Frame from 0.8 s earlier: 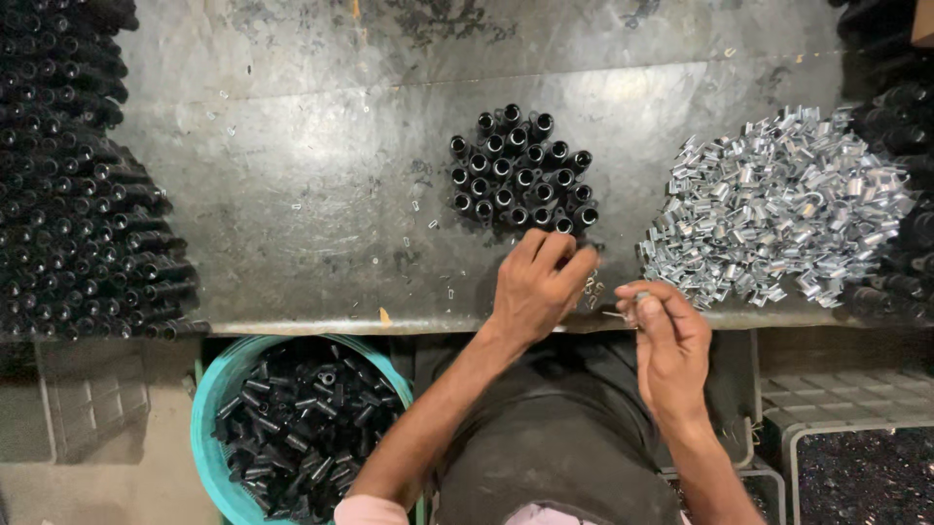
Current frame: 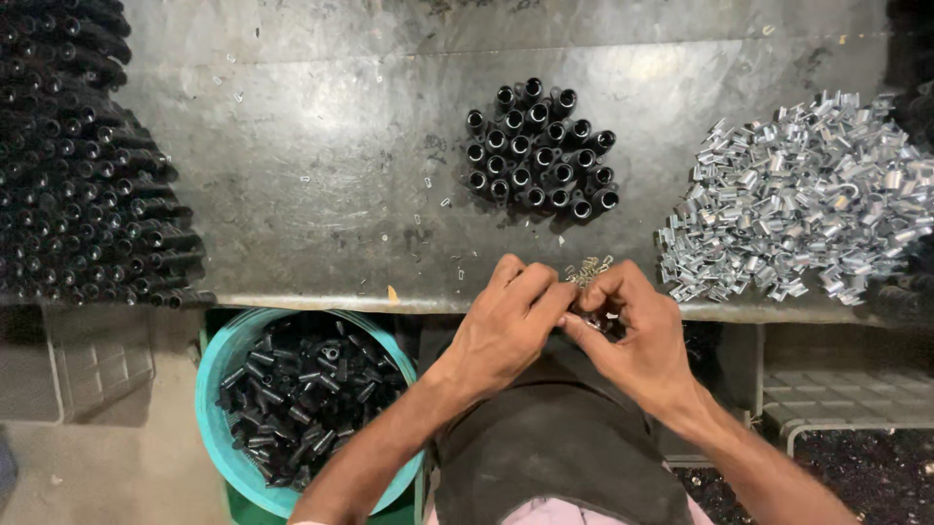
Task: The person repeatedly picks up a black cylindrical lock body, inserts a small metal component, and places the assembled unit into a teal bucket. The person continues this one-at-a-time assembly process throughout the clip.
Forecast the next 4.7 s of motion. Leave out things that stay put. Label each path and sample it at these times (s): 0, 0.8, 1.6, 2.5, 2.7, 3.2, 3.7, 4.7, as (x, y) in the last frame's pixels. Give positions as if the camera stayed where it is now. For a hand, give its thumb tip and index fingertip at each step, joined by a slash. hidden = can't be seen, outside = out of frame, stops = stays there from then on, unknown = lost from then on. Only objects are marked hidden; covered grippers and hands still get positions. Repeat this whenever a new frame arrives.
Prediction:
black cylindrical lock body: hidden (534, 344) (463, 305) (476, 308) (488, 303) (483, 321) (521, 362) (486, 326)
left hand: (552, 314)/(572, 290) (519, 373)/(528, 322) (457, 305)/(458, 307) (465, 313)/(477, 308) (473, 306)/(461, 279) (482, 319)/(478, 319) (516, 381)/(502, 350) (489, 315)/(485, 323)
right hand: (571, 324)/(592, 307) (534, 320)/(530, 318) (498, 322)/(479, 307) (516, 326)/(511, 305) (514, 311)/(506, 290) (508, 320)/(492, 306) (515, 330)/(512, 333) (512, 331)/(499, 315)

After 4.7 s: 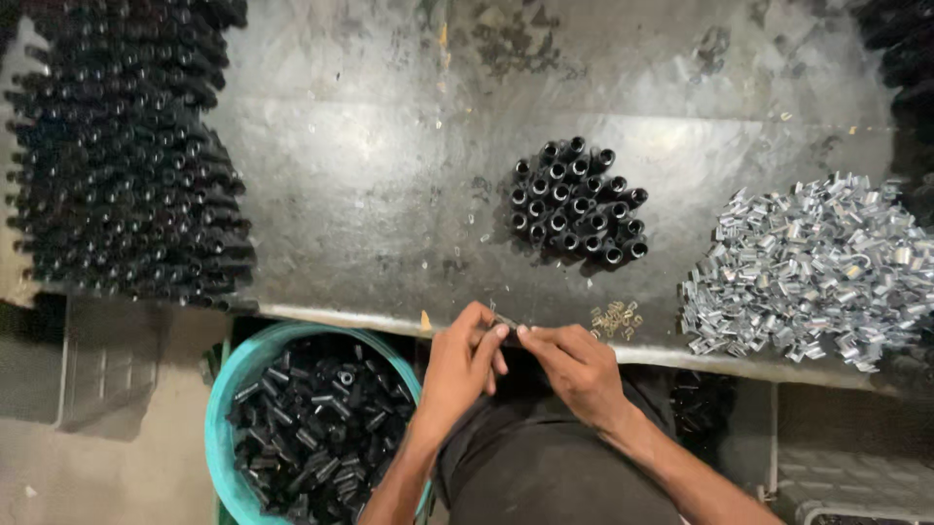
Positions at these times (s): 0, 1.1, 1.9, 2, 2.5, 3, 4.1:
black cylindrical lock body: (506, 328) (550, 368) hidden hidden hidden hidden hidden
left hand: (513, 317)/(507, 324) (532, 394)/(523, 349) (404, 253)/(399, 244) (411, 241)/(405, 232) (432, 241)/(428, 231) (432, 281)/(428, 266) (338, 361)/(337, 350)
right hand: (528, 337)/(518, 319) (573, 360)/(551, 358) (721, 408)/(701, 394) (704, 417)/(688, 398) (681, 428)/(672, 416) unknown

